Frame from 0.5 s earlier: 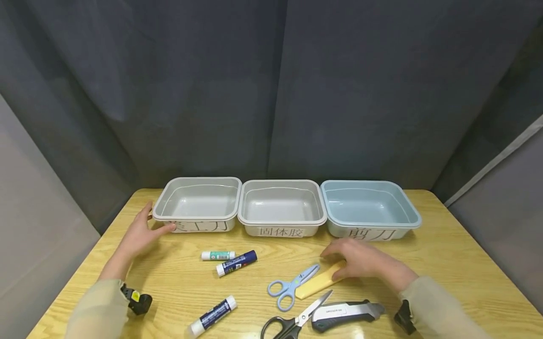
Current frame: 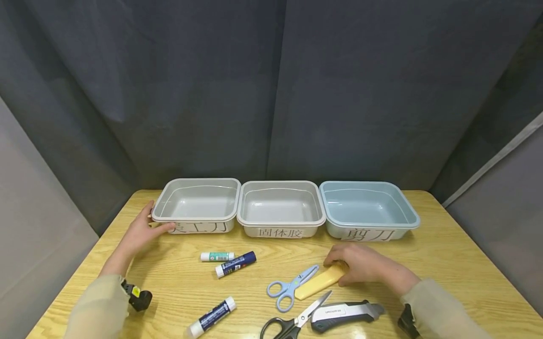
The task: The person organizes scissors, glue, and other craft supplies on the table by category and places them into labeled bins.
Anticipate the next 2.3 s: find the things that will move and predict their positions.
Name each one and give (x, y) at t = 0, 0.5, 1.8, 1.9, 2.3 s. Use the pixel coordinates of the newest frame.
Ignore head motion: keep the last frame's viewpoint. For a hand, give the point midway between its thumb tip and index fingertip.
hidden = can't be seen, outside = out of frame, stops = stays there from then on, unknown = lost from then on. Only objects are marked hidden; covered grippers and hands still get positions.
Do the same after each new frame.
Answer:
yellow utility knife: (323, 280) (323, 280) (296, 250) (292, 248) (280, 242)
right hand: (338, 271) (339, 272) (317, 249) (313, 247) (302, 240)

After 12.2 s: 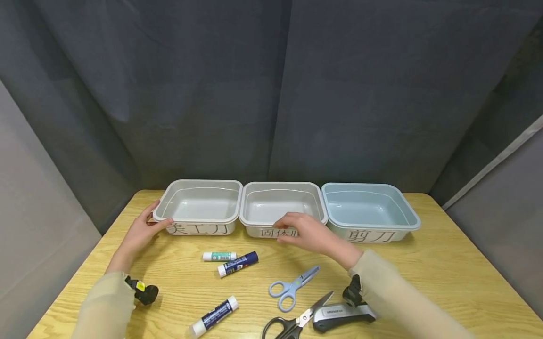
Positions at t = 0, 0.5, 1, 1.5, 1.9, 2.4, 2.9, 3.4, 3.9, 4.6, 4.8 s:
black and silver utility knife: (346, 315) (346, 315) (346, 315) (346, 315) (346, 315) (346, 315) (346, 315) (346, 315) (346, 314) (340, 287) (334, 278)
right hand: (283, 233) (305, 241) (324, 254) (335, 270) (339, 285) (346, 298) (351, 308) (348, 307) (347, 308) (345, 284) (340, 275)

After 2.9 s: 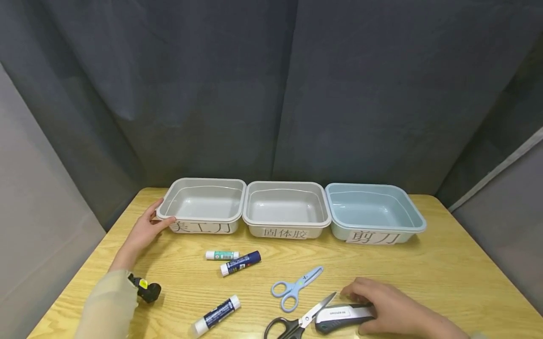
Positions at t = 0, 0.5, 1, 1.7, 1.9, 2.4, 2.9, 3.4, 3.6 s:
black and silver utility knife: (350, 316) (350, 317) (349, 316) (343, 288) (337, 279) (322, 261) (303, 248) (287, 237) (282, 233)
right hand: (354, 310) (351, 309) (351, 310) (349, 285) (344, 277) (330, 259) (312, 247) (297, 236) (291, 232)

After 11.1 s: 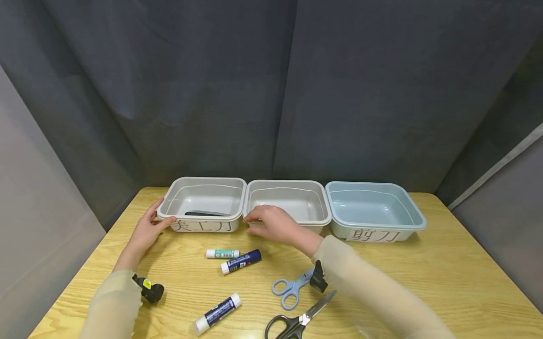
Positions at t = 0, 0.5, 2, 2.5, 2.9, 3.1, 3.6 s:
glue stick with dark blue cap: (241, 262) (241, 262) (241, 262) (242, 261) (242, 261) (245, 256) (253, 247)
right hand: (254, 226) (257, 238) (253, 259) (254, 260) (255, 258) (257, 254) (264, 246)

